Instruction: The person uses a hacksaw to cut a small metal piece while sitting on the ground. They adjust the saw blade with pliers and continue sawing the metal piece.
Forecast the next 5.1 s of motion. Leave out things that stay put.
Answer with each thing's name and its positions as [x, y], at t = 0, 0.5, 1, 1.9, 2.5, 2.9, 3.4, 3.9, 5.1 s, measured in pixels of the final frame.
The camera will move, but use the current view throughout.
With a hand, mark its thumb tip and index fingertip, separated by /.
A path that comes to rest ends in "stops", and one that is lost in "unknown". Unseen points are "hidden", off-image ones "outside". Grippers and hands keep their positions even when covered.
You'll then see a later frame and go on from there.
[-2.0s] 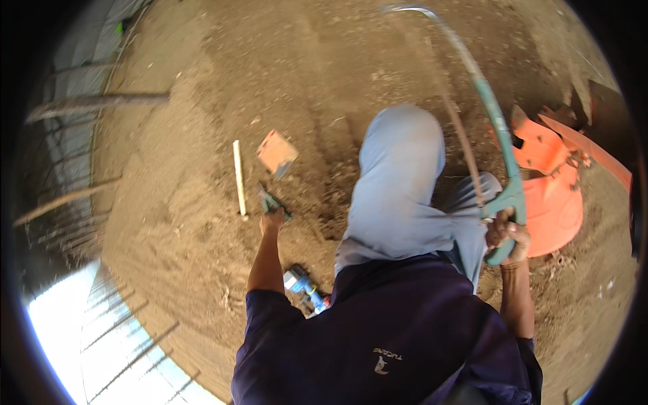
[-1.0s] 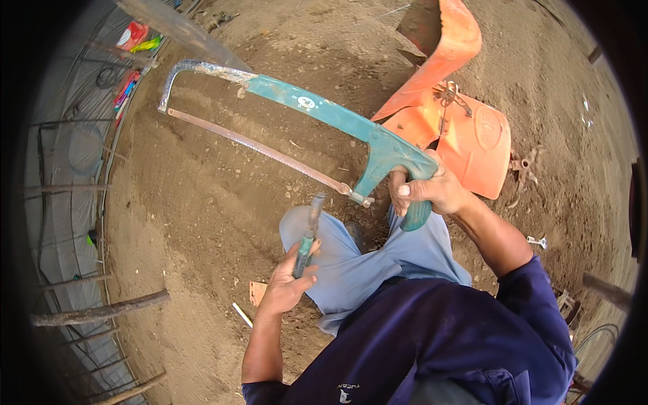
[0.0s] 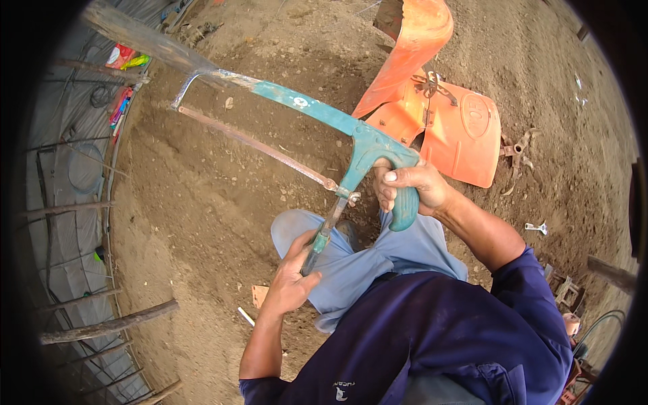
teal-handled hacksaw: [309, 106] [308, 113] [287, 128] [284, 136] [229, 145] [232, 187] [527, 118] [548, 213] [554, 159]
green-handled pliers: [323, 237] [327, 240] [332, 246] [337, 246] [267, 258] [250, 259] hidden hidden hidden
orange metal tiller fender assembly: [427, 98] [427, 98] [427, 98] [427, 98] [427, 98] [427, 98] [427, 98] [427, 98] [423, 79]
left hand: [318, 276]/[323, 240] [322, 280]/[328, 246] [324, 278]/[333, 254] [326, 278]/[338, 258] [299, 283]/[294, 264] [282, 275]/[271, 254] [266, 322]/[266, 323] [292, 310]/[292, 312] [368, 143]/[361, 134]
right hand: [387, 178]/[382, 177] [380, 182]/[376, 187] [379, 197]/[377, 199] [383, 192]/[388, 202] [378, 187]/[343, 197] [350, 178]/[307, 171] [495, 223]/[480, 221] [528, 240]/[528, 233] [432, 81]/[432, 74]

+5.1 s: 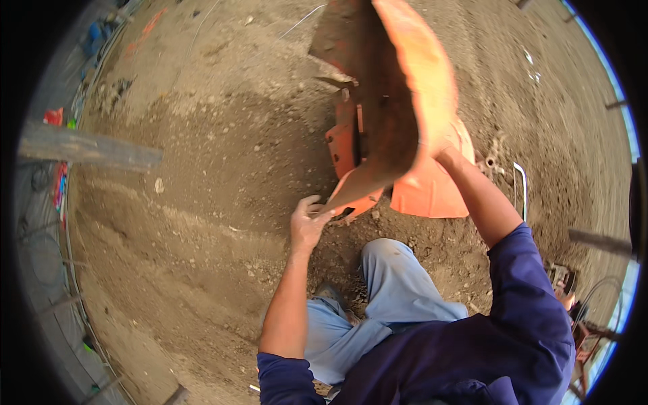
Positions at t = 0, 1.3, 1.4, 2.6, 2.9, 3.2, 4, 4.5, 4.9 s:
orange metal tiller fender assembly: [390, 127] outside outside [391, 81] [435, 25] [375, 54] [436, 77] [375, 174] [381, 199]
left hand: [332, 212]/[320, 200] [174, 274]/[89, 244] [173, 257]/[82, 233] [458, 169]/[463, 145] [408, 93]/[386, 26] [359, 101]/[400, 117] [348, 262]/[342, 215] [313, 241]/[316, 228] [319, 224]/[313, 236]
right hand: [400, 126]/[398, 115] outside outside [454, 192]/[437, 189] [477, 175]/[454, 180] [458, 154]/[444, 152] [428, 202]/[411, 197] [432, 262]/[427, 258] [439, 277]/[435, 271]

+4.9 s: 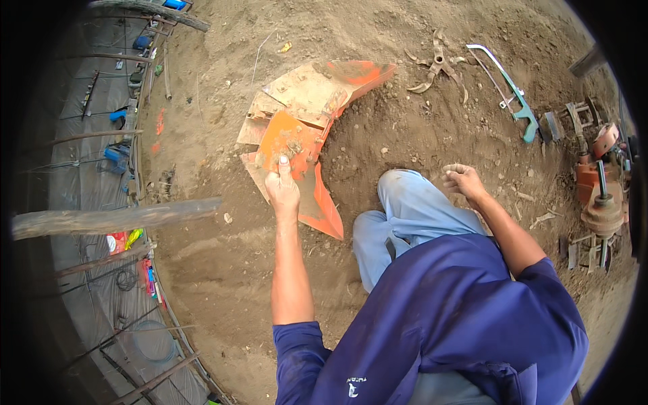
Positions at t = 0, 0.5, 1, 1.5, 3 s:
orange metal tiller fender assembly: [301, 127] [301, 127] [286, 132] [253, 148] [237, 148]
left hand: [281, 157]/[294, 171] [280, 156]/[293, 160] [261, 173]/[285, 152] [308, 158]/[313, 151] [318, 162]/[321, 153]
right hand: [448, 172]/[444, 170] [381, 170]/[377, 176] [316, 157]/[315, 165] [324, 155]/[323, 161] [321, 161]/[326, 161]

